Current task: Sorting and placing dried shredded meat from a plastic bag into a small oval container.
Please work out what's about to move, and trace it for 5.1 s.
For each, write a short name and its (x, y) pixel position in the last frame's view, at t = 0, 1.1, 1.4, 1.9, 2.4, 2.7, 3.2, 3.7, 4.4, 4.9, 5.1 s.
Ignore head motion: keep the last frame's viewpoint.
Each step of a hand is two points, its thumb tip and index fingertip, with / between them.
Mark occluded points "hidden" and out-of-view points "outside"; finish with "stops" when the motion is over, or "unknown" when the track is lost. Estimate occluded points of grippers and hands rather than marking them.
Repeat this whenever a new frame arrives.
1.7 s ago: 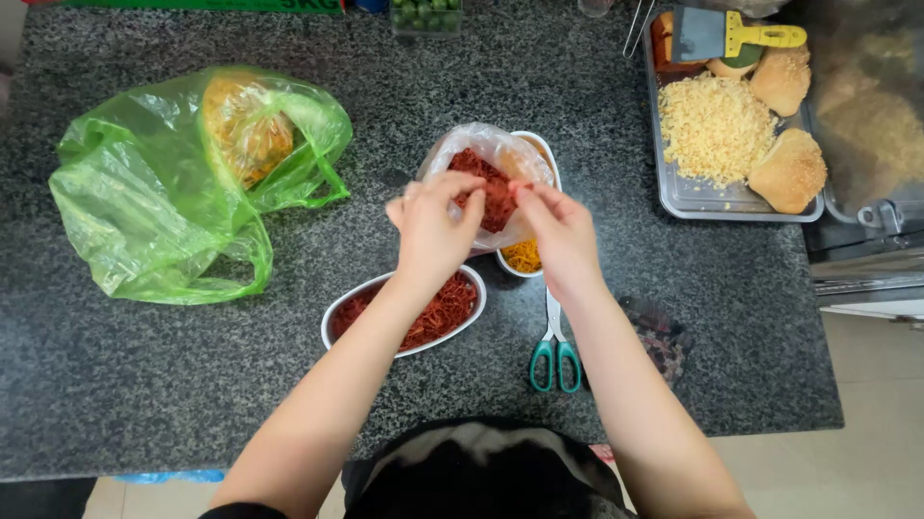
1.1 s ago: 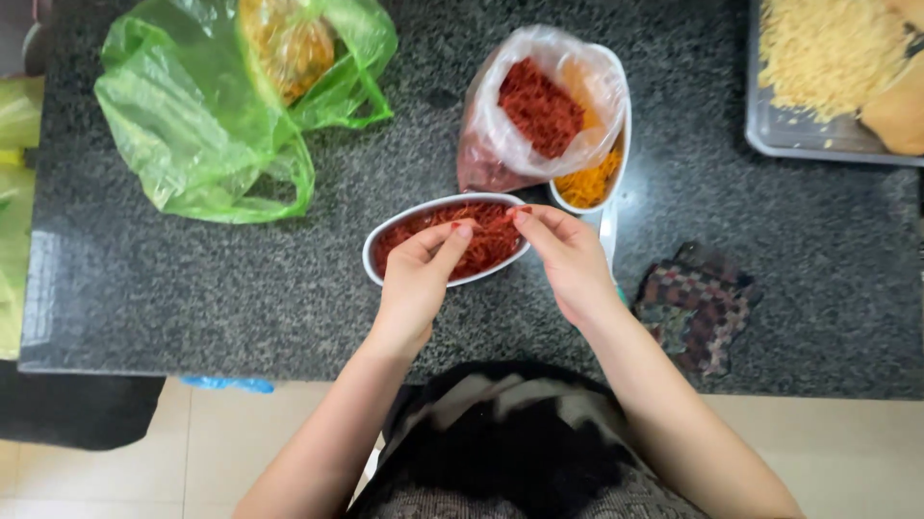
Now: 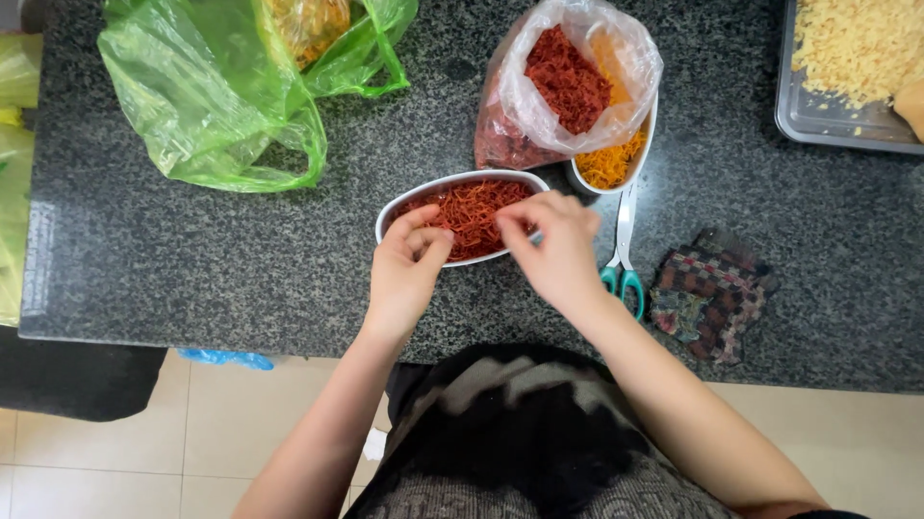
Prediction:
pinch of red shredded meat: (494, 222) (484, 228) (469, 230) (466, 234) (487, 228) (465, 237) (543, 204) (536, 207) (525, 211) (524, 202) (510, 206)
left hand: (448, 239)/(437, 211) (457, 249)/(440, 210) (445, 236)/(449, 223) (458, 243)/(460, 241) (433, 243)/(435, 240) (448, 240)/(437, 243) (420, 252)/(423, 230) (425, 244)/(430, 227) (432, 193)/(432, 205) (438, 207)/(444, 205) (444, 222)/(441, 219)
right hand: (500, 224)/(497, 219) (490, 229)/(493, 226) (488, 231)/(481, 228) (474, 240)/(471, 234) (494, 230)/(494, 227) (476, 243)/(473, 239) (547, 221)/(542, 211) (519, 229)/(529, 220) (521, 218)/(533, 215) (522, 208)/(531, 205) (517, 213)/(520, 206)

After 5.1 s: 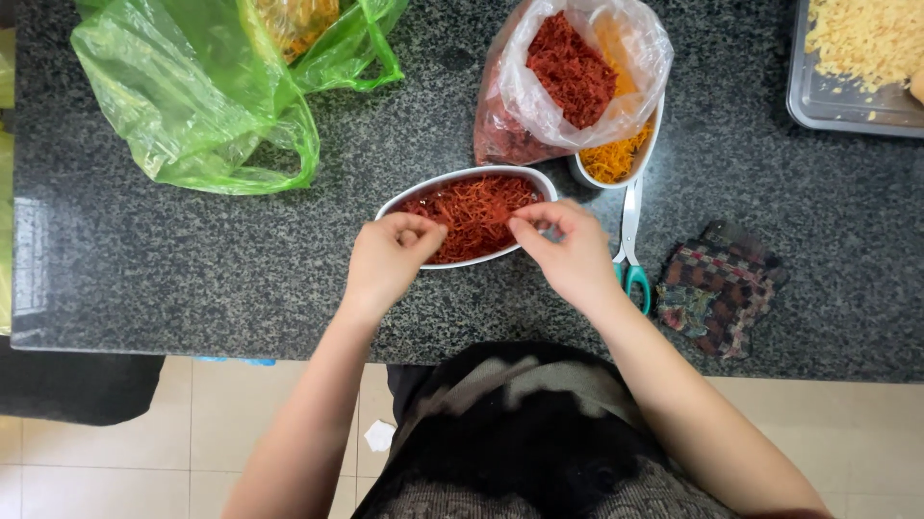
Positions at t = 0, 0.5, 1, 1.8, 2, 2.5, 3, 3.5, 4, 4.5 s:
pinch of red shredded meat: (507, 221) (481, 236) (477, 234) (488, 228) (486, 229) (465, 236) (483, 233) (471, 238) (468, 228) (442, 221)
left hand: (437, 238)/(433, 233) (472, 245)/(470, 236) (460, 242)/(463, 238) (429, 235)/(438, 232) (433, 241)/(437, 236) (451, 247)/(452, 240) (443, 243)/(445, 237) (449, 251)/(459, 233) (463, 238)/(461, 222) (439, 221)/(442, 209)
right hand: (514, 228)/(517, 220) (489, 245)/(491, 232) (485, 233)/(490, 229) (494, 227)/(490, 231) (493, 228)/(490, 233) (478, 241)/(476, 230) (491, 238)/(487, 234) (481, 249)/(485, 241) (474, 242)/(472, 233) (488, 225)/(480, 223)

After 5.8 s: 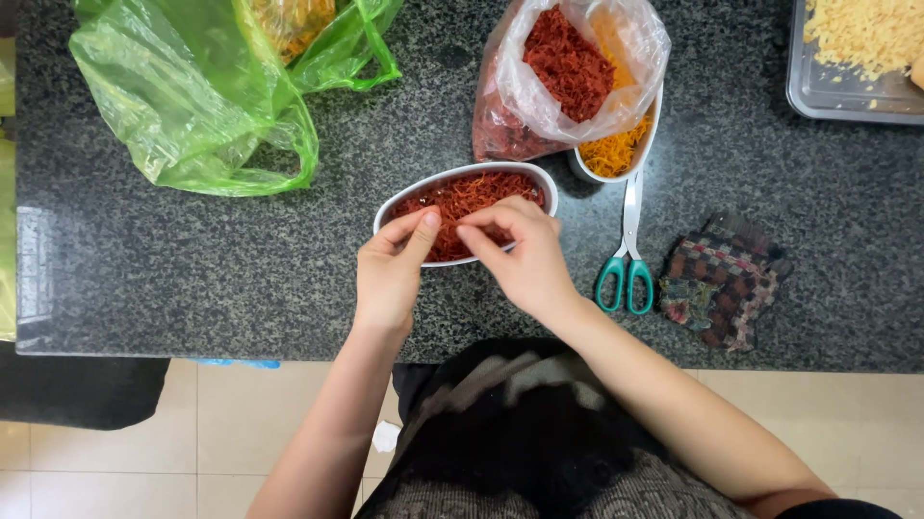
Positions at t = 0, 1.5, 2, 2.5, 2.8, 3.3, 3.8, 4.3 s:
pinch of red shredded meat: (446, 219) (434, 232) (403, 236) (410, 272) (421, 265) (440, 236) (440, 233) (439, 242)
left hand: (433, 217)/(431, 209) (421, 230)/(424, 222) (403, 248)/(399, 235) (413, 285)/(408, 275) (421, 277)/(414, 264) (418, 250)/(413, 243) (433, 257)/(434, 247) (432, 255)/(430, 244)
right hand: (463, 235)/(463, 226) (450, 245)/(446, 241) (440, 256)/(437, 233) (417, 280)/(418, 279) (426, 276)/(427, 273) (466, 229)/(462, 219) (445, 238)/(444, 232) (446, 253)/(442, 246)

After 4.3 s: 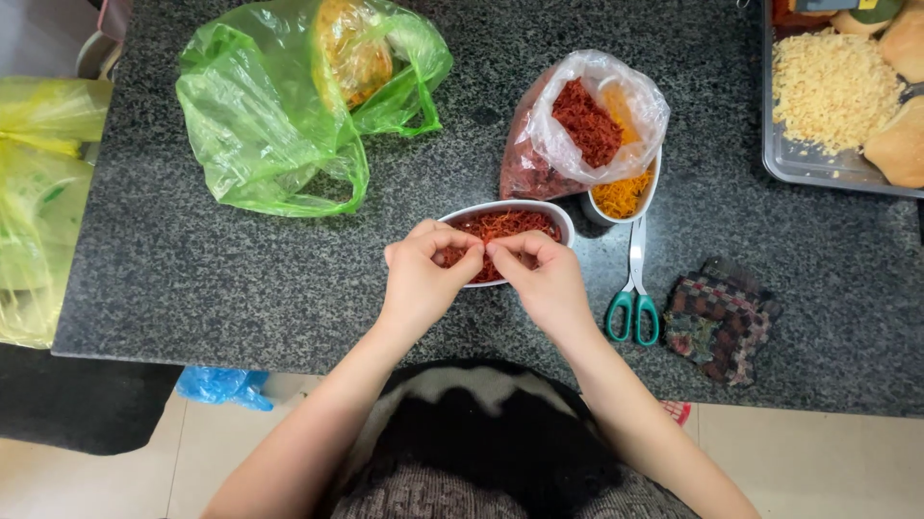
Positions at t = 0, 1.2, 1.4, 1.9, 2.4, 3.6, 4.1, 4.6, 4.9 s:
pinch of red shredded meat: hidden hidden hidden hidden hidden hidden hidden (596, 113) (549, 172)
left hand: (478, 255)/(477, 247) (473, 244)/(475, 240) (479, 250)/(476, 242) (483, 255)/(478, 250) (460, 251)/(453, 248) (455, 311)/(471, 315) unknown
right hand: (491, 253)/(487, 249) (515, 240)/(512, 235) (507, 241)/(505, 238) (498, 254)/(495, 249) (514, 241)/(523, 234) (622, 157)/(623, 154) (599, 110)/(605, 93) (596, 120)/(603, 117) (551, 177)/(558, 169)

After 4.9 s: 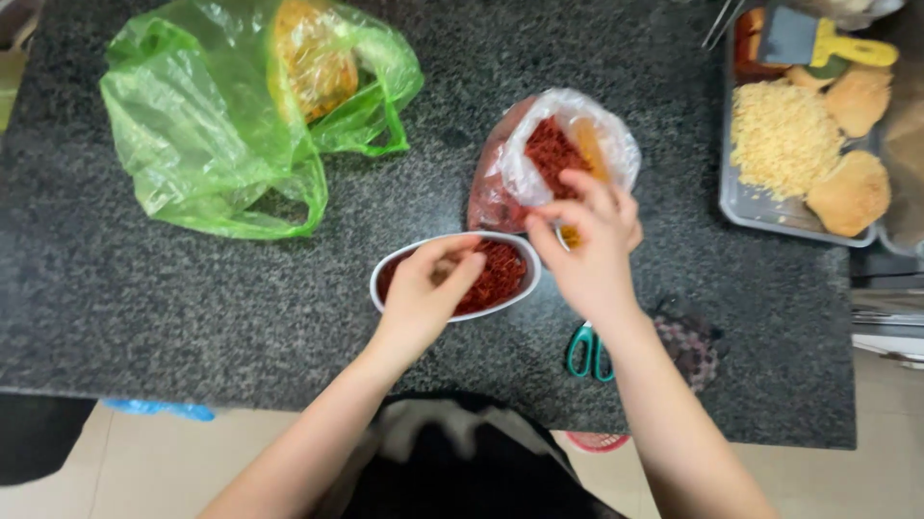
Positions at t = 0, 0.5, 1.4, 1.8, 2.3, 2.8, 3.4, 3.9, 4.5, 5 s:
pinch of red shredded meat: (524, 215) (473, 259) (473, 268) (481, 281) (464, 287) (472, 284) (471, 273) (465, 279) stops
left hand: (480, 266)/(477, 245) (455, 266)/(458, 258) (443, 279)/(444, 267) (470, 289)/(467, 278) (457, 300)/(458, 283) (465, 300)/(464, 284) (444, 286)/(450, 272) (461, 291)/(463, 271) (455, 282)/(458, 275) (453, 292)/(458, 292)
right hand: (526, 220)/(534, 212) (497, 262)/(498, 263) (507, 277)/(505, 280) (495, 286)/(493, 284) (471, 294)/(474, 282) (481, 290)/(478, 283) (501, 279)/(502, 274) (467, 293)/(470, 286) stops

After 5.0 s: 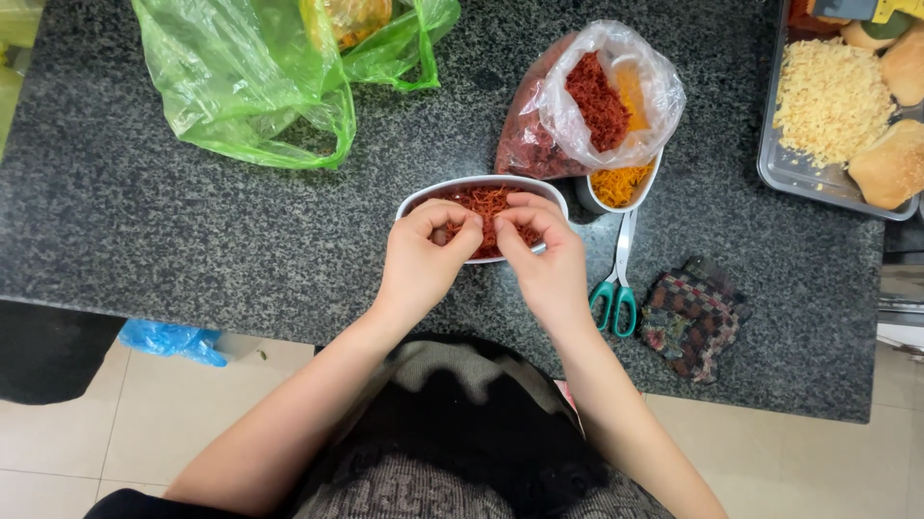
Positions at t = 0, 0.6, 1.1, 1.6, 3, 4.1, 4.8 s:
left hand: (473, 228)/(478, 229) (485, 226)/(481, 226) (477, 227)/(482, 221) (479, 230)/(483, 226) (551, 161)/(579, 118) (577, 135)/(572, 108) (559, 146)/(565, 113)
right hand: (496, 227)/(497, 219) (494, 231)/(495, 221) (504, 224)/(494, 222) (541, 208)/(527, 207) (613, 112)/(616, 104) (575, 90)/(569, 93) (589, 122)/(604, 94)

